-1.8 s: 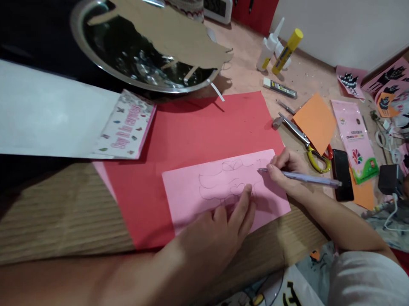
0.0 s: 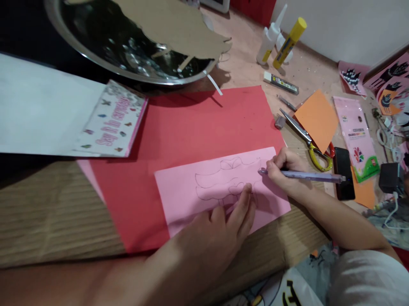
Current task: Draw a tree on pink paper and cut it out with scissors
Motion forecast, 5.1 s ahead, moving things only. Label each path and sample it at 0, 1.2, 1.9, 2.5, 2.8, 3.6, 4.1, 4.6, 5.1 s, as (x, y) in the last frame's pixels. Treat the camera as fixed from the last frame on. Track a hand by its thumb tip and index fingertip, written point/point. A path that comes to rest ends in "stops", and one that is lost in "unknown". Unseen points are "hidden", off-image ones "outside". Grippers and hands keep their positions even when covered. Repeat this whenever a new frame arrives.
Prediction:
pink paper with tree drawing: (222, 192) (222, 192) (231, 196) (240, 212) (240, 214) (205, 199) (197, 189) (196, 185) (191, 186)
purple mechanical pencil: (302, 175) (303, 172) (307, 164) (308, 165) (308, 166) (310, 192) (290, 146) (283, 128) (294, 131)
red paper sheet: hidden hidden (169, 243) (190, 273) (190, 276) (235, 241) (265, 200) (254, 158) (254, 158)
left hand: (227, 225)/(253, 201) (231, 225)/(254, 201) (207, 168)/(202, 154) (203, 187)/(195, 183) (200, 194)/(190, 183) (224, 127)/(229, 137) (223, 256)/(243, 227) (230, 246)/(245, 222) (235, 245)/(245, 221)
right hand: (262, 164)/(279, 173) (265, 161)/(282, 170) (280, 146)/(281, 157) (277, 146)/(281, 156) (277, 146)/(282, 157) (285, 181)/(271, 183) (276, 133)/(277, 127) (270, 114)/(272, 114) (272, 122)/(277, 118)

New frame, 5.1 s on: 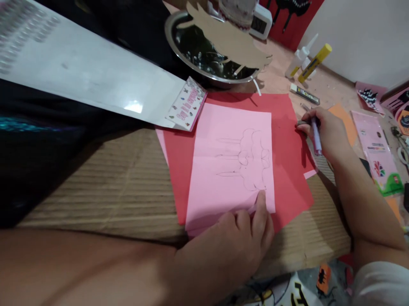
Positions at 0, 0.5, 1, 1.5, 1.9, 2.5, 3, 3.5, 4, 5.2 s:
purple mechanical pencil: (316, 134) (280, 197) (277, 195) (303, 184) (305, 181) stops
small gray eraser: (300, 125) (253, 184) (251, 182) (266, 121) stops
right hand: (295, 126)/(300, 122) (261, 187)/(250, 189) (258, 181)/(251, 184) (257, 179)/(271, 182) (256, 177)/(276, 181) (254, 177)/(275, 181) (255, 178)/(274, 182) (255, 178)/(275, 181) (254, 176)/(274, 180) (255, 174)/(274, 179)

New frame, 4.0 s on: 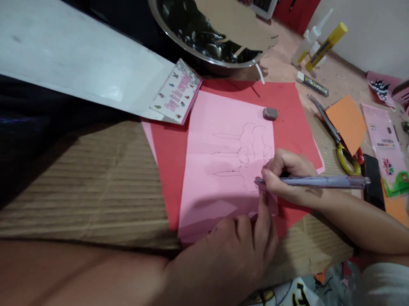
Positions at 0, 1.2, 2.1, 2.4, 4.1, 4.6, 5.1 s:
pink paper with tree drawing: (229, 160) (229, 160) (229, 160) (229, 160) (261, 197) (274, 196) (260, 181)
purple mechanical pencil: (312, 181) (312, 181) (312, 178) (309, 180) (335, 215) (370, 205) (322, 170)
red paper sheet: (291, 143) (291, 143) (291, 143) (291, 143) (229, 253) (261, 250) hidden
right hand: (257, 175)/(279, 180) (257, 173)/(279, 179) (259, 167)/(281, 175) (256, 171)/(279, 177) (302, 197)/(299, 189) (343, 197)/(300, 178) (275, 165)/(291, 166)

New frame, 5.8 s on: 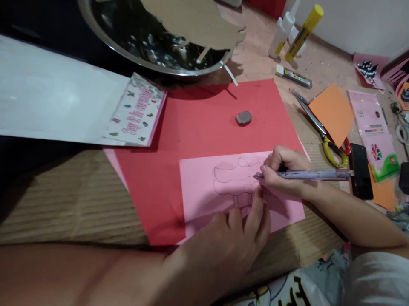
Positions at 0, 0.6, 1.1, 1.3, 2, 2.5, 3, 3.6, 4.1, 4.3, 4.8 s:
purple mechanical pencil: (304, 175) (305, 173) (305, 174) (307, 170) (304, 173) (310, 168) (325, 192) (307, 192) stops
left hand: (254, 226)/(264, 208) (254, 226)/(265, 207) (254, 228)/(266, 206) (253, 227)/(265, 207) (248, 228)/(266, 207) (252, 226)/(265, 206) (250, 226)/(261, 210) (245, 230)/(259, 212) stops
right hand: (257, 169)/(278, 173) (260, 169)/(278, 173) (260, 170)/(277, 173) (262, 167)/(280, 172) (260, 169)/(278, 173) (264, 165)/(284, 169) (274, 180)/(286, 180) (260, 178)/(278, 184) stops

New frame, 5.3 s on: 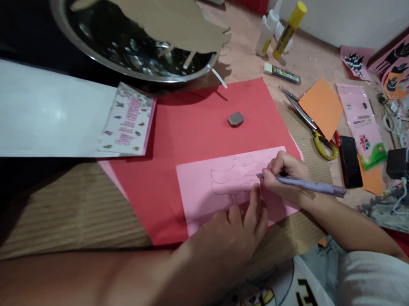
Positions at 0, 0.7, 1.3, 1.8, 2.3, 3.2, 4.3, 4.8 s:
purple mechanical pencil: (302, 184) (303, 183) (308, 179) (256, 138) (284, 197) (272, 185) (307, 181) (301, 181)
small gray eraser: (236, 119) (236, 119) (236, 119) (235, 121) (258, 177) (253, 165) (289, 133) (289, 133)
right hand: (260, 172)/(278, 178) (262, 171)/(279, 177) (268, 159)/(274, 167) (229, 121)/(228, 121) (267, 179)/(257, 177) (261, 167)/(253, 164) (264, 167)/(272, 172) (251, 172)/(268, 177)

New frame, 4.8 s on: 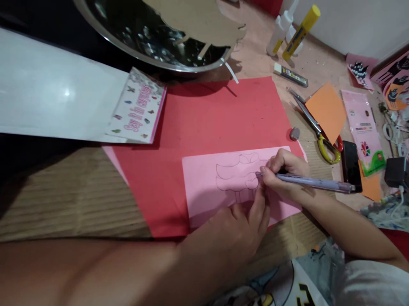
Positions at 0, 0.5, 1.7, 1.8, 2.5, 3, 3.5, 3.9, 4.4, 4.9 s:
left hand: (246, 223)/(266, 201) (246, 222)/(262, 201) (253, 220)/(267, 198) (252, 221)/(266, 198) (249, 224)/(267, 201) (252, 221)/(267, 199) (253, 219)/(267, 199) (253, 219)/(266, 199) (251, 218)/(267, 199) (250, 220)/(266, 199)
right hand: (256, 170)/(272, 176) (253, 170)/(271, 175) (256, 170)/(274, 175) (256, 170)/(274, 176) (267, 174)/(274, 177) (259, 171)/(274, 177) (260, 171)/(275, 177) (260, 171)/(276, 177) (264, 168)/(281, 176) (263, 170)/(279, 176)

